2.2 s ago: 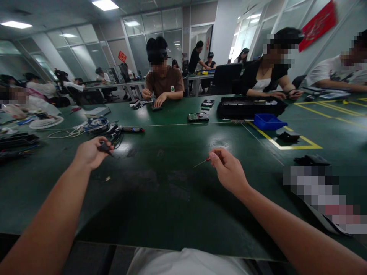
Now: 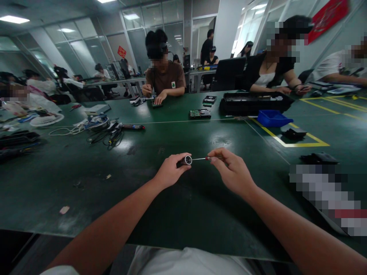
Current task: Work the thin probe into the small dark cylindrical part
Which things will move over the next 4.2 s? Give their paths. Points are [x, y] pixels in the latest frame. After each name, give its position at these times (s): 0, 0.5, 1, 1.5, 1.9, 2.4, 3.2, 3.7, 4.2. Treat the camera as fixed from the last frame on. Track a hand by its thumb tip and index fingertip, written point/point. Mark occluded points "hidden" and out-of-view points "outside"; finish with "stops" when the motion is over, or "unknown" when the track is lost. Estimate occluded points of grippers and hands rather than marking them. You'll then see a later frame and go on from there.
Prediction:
thin red-handled probe screwdriver: [207, 159] [207, 160] [208, 161] [212, 155] [210, 156] [208, 156] [212, 156] [215, 154] [216, 154]
dark cylindrical part with silver rim: [186, 160] [187, 161] [187, 162] [189, 160] [189, 161] [189, 161] [188, 164] [183, 157] [190, 167]
small round metal insert: hidden hidden hidden hidden hidden hidden [192, 164] [197, 172] [197, 172]
left hand: [190, 167]/[192, 156] [190, 167]/[193, 157] [190, 168]/[193, 157] [191, 166]/[195, 156] [191, 168]/[194, 157] [191, 166]/[194, 155] [192, 169]/[194, 158] [188, 162]/[188, 153] [197, 172]/[198, 168]
right hand: [211, 156]/[207, 157] [212, 154]/[207, 151] [212, 153]/[208, 154] [218, 145]/[215, 151] [216, 148]/[213, 153] [212, 150]/[210, 152] [217, 150]/[215, 153] [220, 148]/[219, 151] [222, 147]/[219, 150]

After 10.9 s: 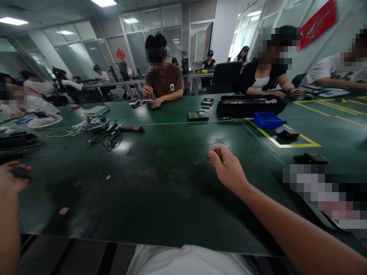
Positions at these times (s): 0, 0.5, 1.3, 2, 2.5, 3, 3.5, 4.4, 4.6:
dark cylindrical part with silver rim: hidden [102, 141] [187, 164] [187, 162] [188, 164] [188, 165] [188, 166] [187, 163] [189, 162]
right hand: [210, 152]/[209, 155] [211, 151]/[210, 154] [215, 151]/[211, 152] [209, 156]/[210, 158] [211, 154]/[206, 152] [209, 156]/[204, 149] [210, 155]/[205, 148] [209, 155]/[208, 153] [218, 146]/[215, 151]

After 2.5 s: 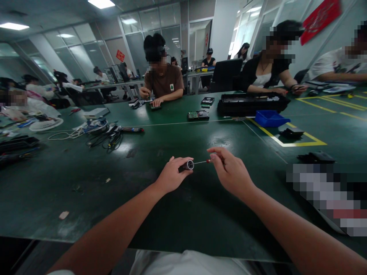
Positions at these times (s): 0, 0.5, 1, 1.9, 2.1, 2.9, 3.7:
thin red-handled probe screwdriver: [208, 161] [207, 162] [209, 162] [206, 159] [212, 156] [208, 160] [213, 156]
right hand: [212, 155]/[207, 153] [210, 158]/[204, 150] [210, 157]/[205, 149] [209, 156]/[208, 154] [219, 146]/[215, 152] [211, 154]/[209, 158] [217, 152]/[214, 154]

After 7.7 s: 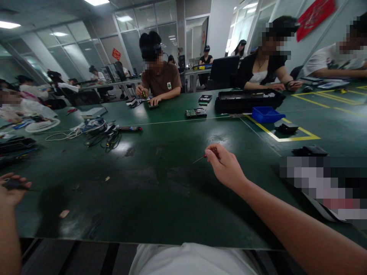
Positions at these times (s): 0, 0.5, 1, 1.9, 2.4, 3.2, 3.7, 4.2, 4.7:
dark cylindrical part with silver rim: hidden [40, 175] [122, 147] [185, 160] stops

